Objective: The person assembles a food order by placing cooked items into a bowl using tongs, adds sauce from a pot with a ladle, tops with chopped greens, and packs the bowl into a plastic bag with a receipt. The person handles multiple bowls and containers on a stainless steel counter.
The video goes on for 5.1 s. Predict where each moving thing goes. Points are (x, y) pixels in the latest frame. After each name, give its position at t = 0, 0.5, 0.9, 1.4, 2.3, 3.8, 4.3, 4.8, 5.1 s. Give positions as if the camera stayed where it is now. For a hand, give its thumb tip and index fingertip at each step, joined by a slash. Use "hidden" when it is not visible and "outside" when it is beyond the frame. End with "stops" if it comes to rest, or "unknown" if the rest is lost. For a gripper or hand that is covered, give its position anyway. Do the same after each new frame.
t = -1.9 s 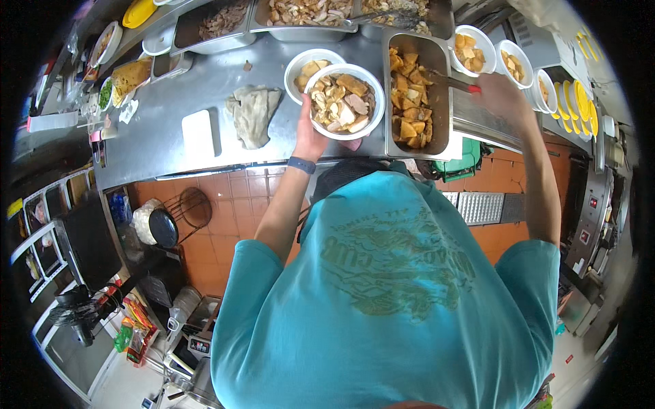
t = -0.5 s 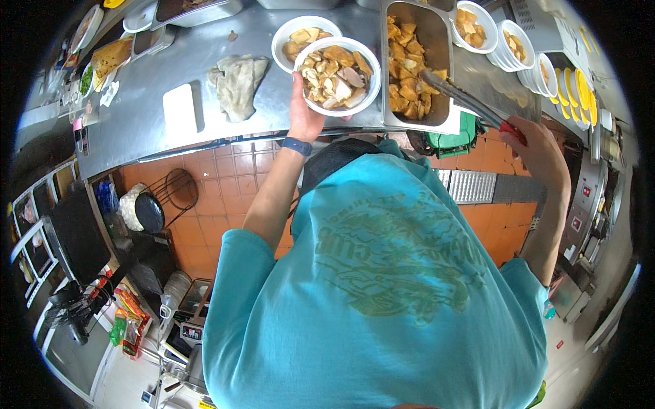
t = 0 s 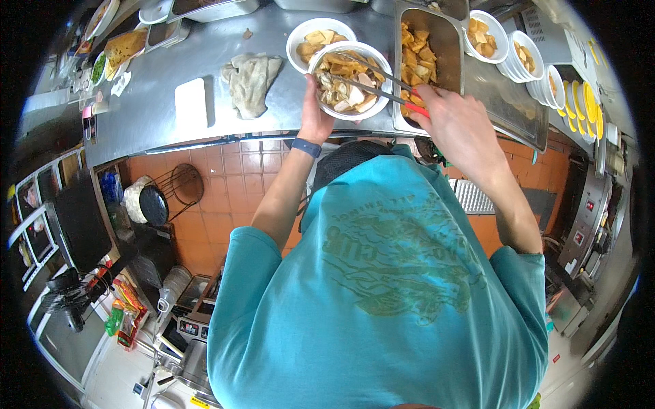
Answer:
white bowl of meat and tofu: (350, 83) (348, 87) (343, 88) (340, 90) (337, 87) (319, 103) (302, 203) (326, 310) (300, 363)
red-handled metal tongs: (377, 86) (389, 83) (457, 82) (457, 73) (430, 35) (395, 132) (412, 62) stops
right hand: (423, 113)/(430, 100) (432, 105)/(440, 100) (480, 105)/(490, 108) (467, 84)/(478, 96) (469, 50)/(472, 45) (391, 175)/(404, 169) (341, 272)/(348, 270) (272, 387)/(269, 390) (265, 403)/(263, 404)

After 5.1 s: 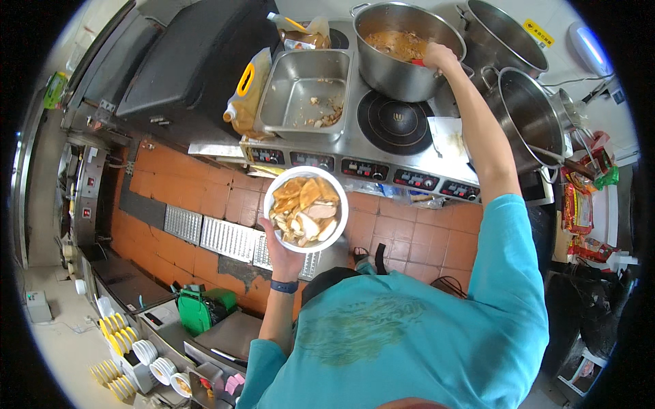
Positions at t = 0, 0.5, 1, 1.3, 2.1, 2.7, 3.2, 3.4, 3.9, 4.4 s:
white bowl of meat and tofu: (306, 210) (316, 240) (359, 201) (363, 193) (367, 190) (370, 195) (374, 200) (375, 202) (375, 204) (380, 208)
red-handled metal tongs: (414, 61) (415, 67) (458, 104) (492, 126) (420, 257) (473, 259) (464, 257) (438, 258) (443, 254) (458, 136)
portion of sliced beef: hidden hidden (394, 80) (386, 56) (356, 200) (359, 220) (359, 220) (359, 220) (359, 220) (379, 231)
left hand: (261, 223)/(284, 205) (251, 227)/(297, 214) (305, 184)/(348, 176) (307, 177)/(350, 169) (307, 178)/(348, 164) unknown
right hand: (430, 58)/(436, 53) (439, 77)/(464, 81) (495, 133)/(508, 134) (537, 184)/(543, 179) (446, 315)/(468, 299) (484, 320)/(499, 305) (474, 319)/(491, 304) (461, 313)/(476, 303) (463, 302)/(477, 293) (473, 188)/(493, 182)

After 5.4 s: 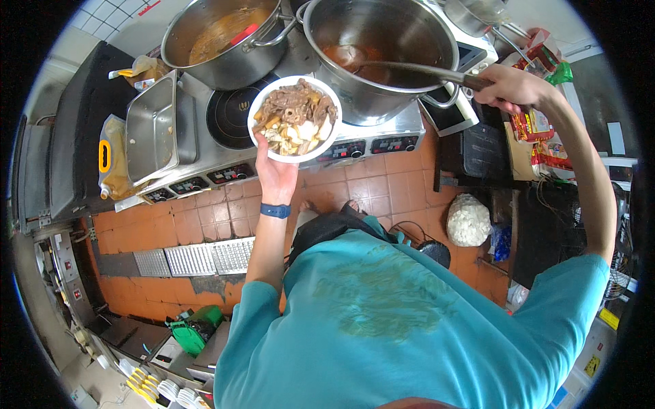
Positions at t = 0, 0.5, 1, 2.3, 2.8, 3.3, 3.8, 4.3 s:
white bowl of meat and tofu: (295, 119) (304, 101) (305, 102) (295, 94) (297, 106) (301, 101) (305, 97) (293, 100)
large long-handled steel ladle: (430, 71) (473, 65) (483, 96) (474, 76) (414, 61) (425, 65) (479, 67) (456, 108)
portion of sliced beef: (297, 103) (291, 100) (280, 111) (266, 97) (281, 100) (283, 97) (285, 95) (269, 106)
left hand: (257, 135)/(268, 118) (268, 118)/(283, 98) (261, 119)/(285, 93) (252, 107)/(277, 85) (253, 119)/(273, 100) unknown
right hand: (479, 97)/(493, 103) (579, 173)/(573, 148) (584, 234)/(587, 193) (568, 216)/(576, 178) (481, 88)/(480, 78) (489, 87)/(494, 94) (591, 163)/(583, 147) (556, 254)/(570, 205)

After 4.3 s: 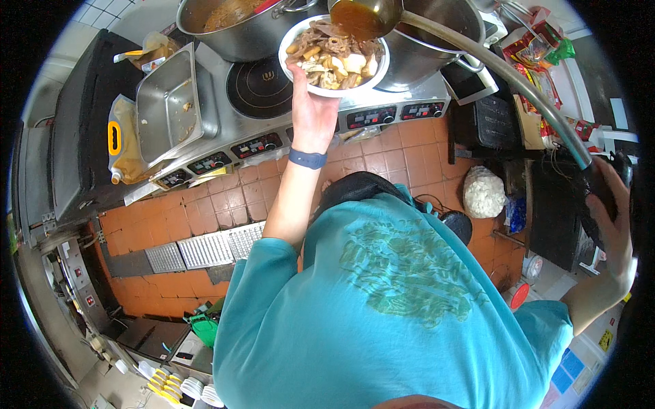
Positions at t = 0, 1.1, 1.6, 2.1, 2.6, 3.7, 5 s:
white bowl of meat and tofu: (334, 56) (331, 74) (330, 63) (331, 61) (333, 65) (322, 249) (407, 335)
large long-handled steel ladle: (496, 64) (445, 30) (493, 28) (490, 62) (472, 24) hidden hidden
portion of sliced beef: (337, 43) (333, 59) (335, 47) (338, 45) (334, 51) (301, 245) (399, 332)
left hand: (289, 67)/(308, 49) (288, 84)/(306, 72) (287, 72)/(305, 60) (287, 68)/(304, 54) (299, 80)/(314, 66) (321, 267)/(308, 248) (425, 322)/(419, 322)
right hand: (592, 194)/(598, 149) (503, 52)/(497, 40) (583, 106)/(575, 91) (578, 190)/(585, 155) (546, 79)/(541, 59) (299, 192)/(297, 199) (385, 322)/(384, 323)

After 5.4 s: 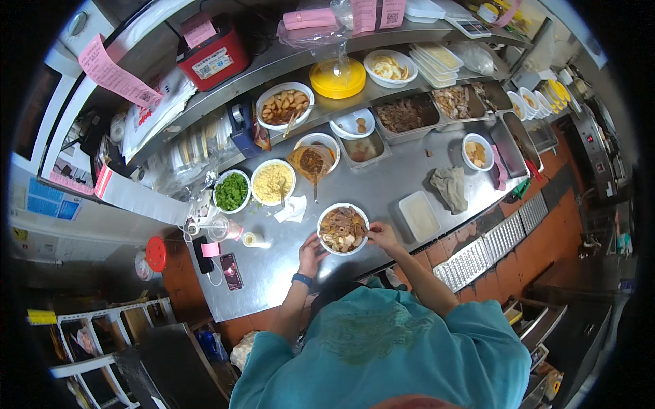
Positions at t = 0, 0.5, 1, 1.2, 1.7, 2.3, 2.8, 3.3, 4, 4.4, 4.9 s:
white bowl of meat and tofu: (343, 229) (342, 229) (321, 237) (312, 238) (306, 238) stops
small metal spoon: (283, 191) (283, 191) (283, 191) (283, 191) (283, 188) (290, 187) (291, 189) (327, 223) hidden hidden hidden
portion of sliced beef: (347, 221) (346, 222) (321, 230) (312, 230) hidden hidden hidden hidden hidden hidden hidden
left hand: (317, 241)/(319, 232) (318, 243)/(320, 237) (294, 253)/(300, 249) (290, 255)/(290, 248) (277, 238)/(271, 229) (282, 205)/(284, 203) (283, 242)/(282, 235) (293, 256)/(297, 250) (288, 258)/(298, 253) (284, 255)/(290, 250) (292, 254)/(295, 250)
right hand: (365, 231)/(365, 229) (366, 232)/(365, 229) (348, 241)/(346, 239) (343, 240)/(338, 238) (285, 197)/(296, 189) (301, 193)/(302, 193) (306, 195)/(304, 197) (342, 236)/(343, 233) (251, 191)/(251, 181) (245, 181)/(246, 178) (244, 179)/(247, 175)

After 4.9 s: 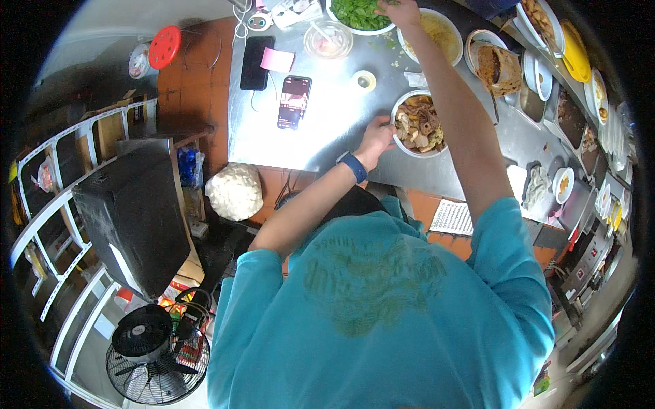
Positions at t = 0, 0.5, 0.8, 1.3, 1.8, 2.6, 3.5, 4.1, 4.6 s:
small chili sauce ladle: (494, 100) (494, 100) (494, 100) (500, 90) (504, 92) (514, 110) (471, 172) stops
pinch of chopped greens: (389, 4) (439, 108) (441, 122) stops
left hand: (394, 126)/(390, 120) (395, 123)/(392, 115) (399, 126)/(396, 115) (407, 131)/(405, 116) (420, 132)/(415, 119) (418, 128)/(415, 115) (396, 122)/(397, 116) (403, 117)/(402, 111) (407, 114)/(412, 113)
right hand: (378, 2)/outside (446, 114)/(446, 103) (451, 139)/(456, 126) (499, 91)/(488, 96) (507, 106)/(507, 105) (528, 122)/(515, 119) (462, 214)/(468, 203) (460, 216)/(467, 203) (460, 213)/(460, 203)

